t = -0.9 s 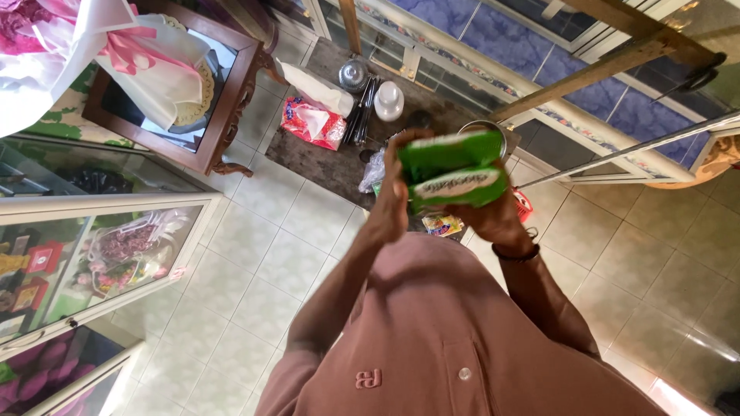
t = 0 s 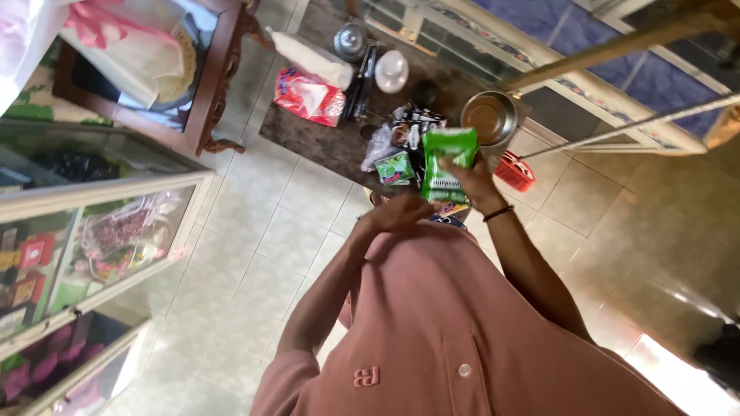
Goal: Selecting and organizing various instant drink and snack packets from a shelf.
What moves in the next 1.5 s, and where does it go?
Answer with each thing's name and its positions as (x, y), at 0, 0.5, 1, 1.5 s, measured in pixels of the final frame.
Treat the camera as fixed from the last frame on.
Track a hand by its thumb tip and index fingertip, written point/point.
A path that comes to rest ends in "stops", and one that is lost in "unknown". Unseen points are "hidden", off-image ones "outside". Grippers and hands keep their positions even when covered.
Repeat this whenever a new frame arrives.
green Chocolatos drink pouch: (447, 166) (399, 171) (359, 154) (359, 154)
left hand: (433, 205)/(430, 214) (377, 215)/(378, 219) (401, 206)/(395, 208) (397, 241)/(389, 229)
right hand: (440, 161)/(443, 148) (391, 165)/(399, 165) (454, 194)/(456, 198) (475, 194)/(473, 196)

